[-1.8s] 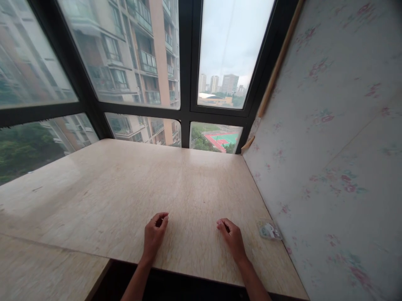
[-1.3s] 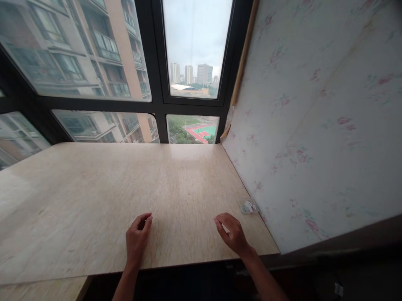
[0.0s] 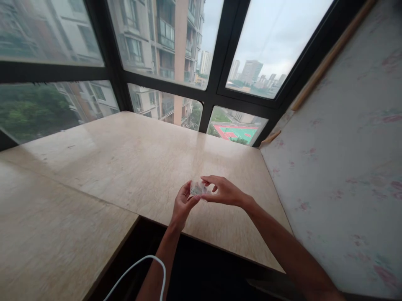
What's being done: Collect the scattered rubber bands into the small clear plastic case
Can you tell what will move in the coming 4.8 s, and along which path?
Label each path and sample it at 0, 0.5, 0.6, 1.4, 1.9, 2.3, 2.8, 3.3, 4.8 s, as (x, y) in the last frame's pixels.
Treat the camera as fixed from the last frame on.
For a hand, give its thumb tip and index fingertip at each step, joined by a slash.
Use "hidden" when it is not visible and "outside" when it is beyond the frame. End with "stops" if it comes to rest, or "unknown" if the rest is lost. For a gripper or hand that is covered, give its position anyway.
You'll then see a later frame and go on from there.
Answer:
small clear plastic case: (199, 190) (192, 191) (192, 191) (187, 191) (138, 174) (145, 170) (138, 161) (175, 179) (244, 201)
clear plastic lid with white sticker: (199, 187) (192, 189) (194, 188) (196, 184) (214, 188) (214, 189) (215, 188) (223, 183) (262, 196)
bunch of colored rubber bands: (198, 191) (192, 193) (192, 192) (187, 191) (137, 176) (146, 174) (149, 173) stops
left hand: (197, 195)/(192, 181) (193, 196)/(191, 183) (193, 196)/(192, 183) (182, 193)/(187, 183) (131, 170)/(138, 170) (152, 174)/(145, 167) (143, 160)/(138, 155) (173, 184)/(171, 169) (242, 209)/(239, 191)
right hand: (203, 197)/(199, 179) (197, 198)/(199, 194) (197, 198)/(201, 195) (202, 188)/(196, 181) (216, 189)/(210, 186) (217, 191)/(212, 189) (218, 191)/(213, 188) (228, 188)/(222, 183) (260, 196)/(259, 187)

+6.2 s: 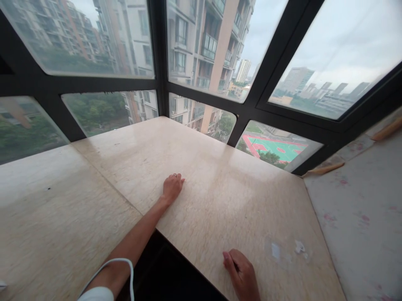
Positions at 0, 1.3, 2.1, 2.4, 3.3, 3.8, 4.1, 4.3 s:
left hand: (184, 179)/(181, 180) (167, 183)/(165, 183) (176, 177)/(177, 178) (171, 177)/(175, 176) (184, 180)/(186, 181) (176, 172)/(179, 169) (167, 173)/(170, 169) (166, 172)/(169, 168)

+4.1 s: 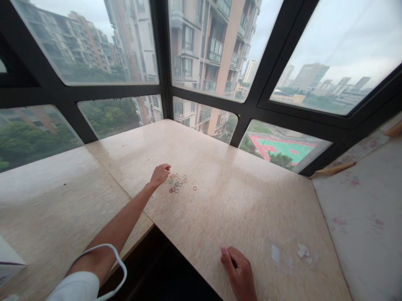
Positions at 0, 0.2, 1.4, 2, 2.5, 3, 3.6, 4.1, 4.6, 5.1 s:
purple rubber band: hidden hidden (172, 191) (172, 191) (172, 191) (172, 191) (175, 193) (177, 195) (192, 203) (191, 201)
left hand: (168, 172)/(171, 168) (167, 171)/(170, 168) (178, 170)/(176, 172) (173, 174)/(174, 174) (179, 174)/(180, 175) (182, 169)/(185, 166) (193, 193)/(193, 190) (176, 187)/(173, 185) (190, 199)/(189, 198) (190, 200)/(190, 201)
right hand: (224, 250)/(228, 268) (224, 250)/(228, 268) (225, 249)/(226, 266) (225, 249)/(227, 266) (225, 248)/(226, 266) (227, 246)/(225, 264) (225, 248)/(226, 265) (225, 248)/(228, 266) (222, 248)/(224, 266) (196, 215)/(196, 207)

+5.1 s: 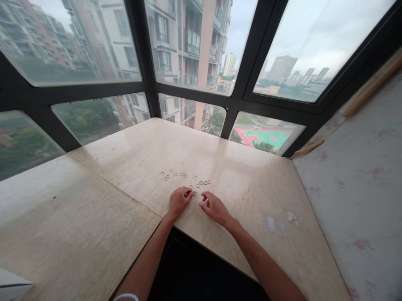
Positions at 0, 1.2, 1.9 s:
left hand: (193, 192)/(193, 193) (172, 183)/(174, 179) (171, 180)/(173, 182)
right hand: (202, 203)/(200, 196) (191, 173)/(192, 175) (197, 179)/(194, 177)

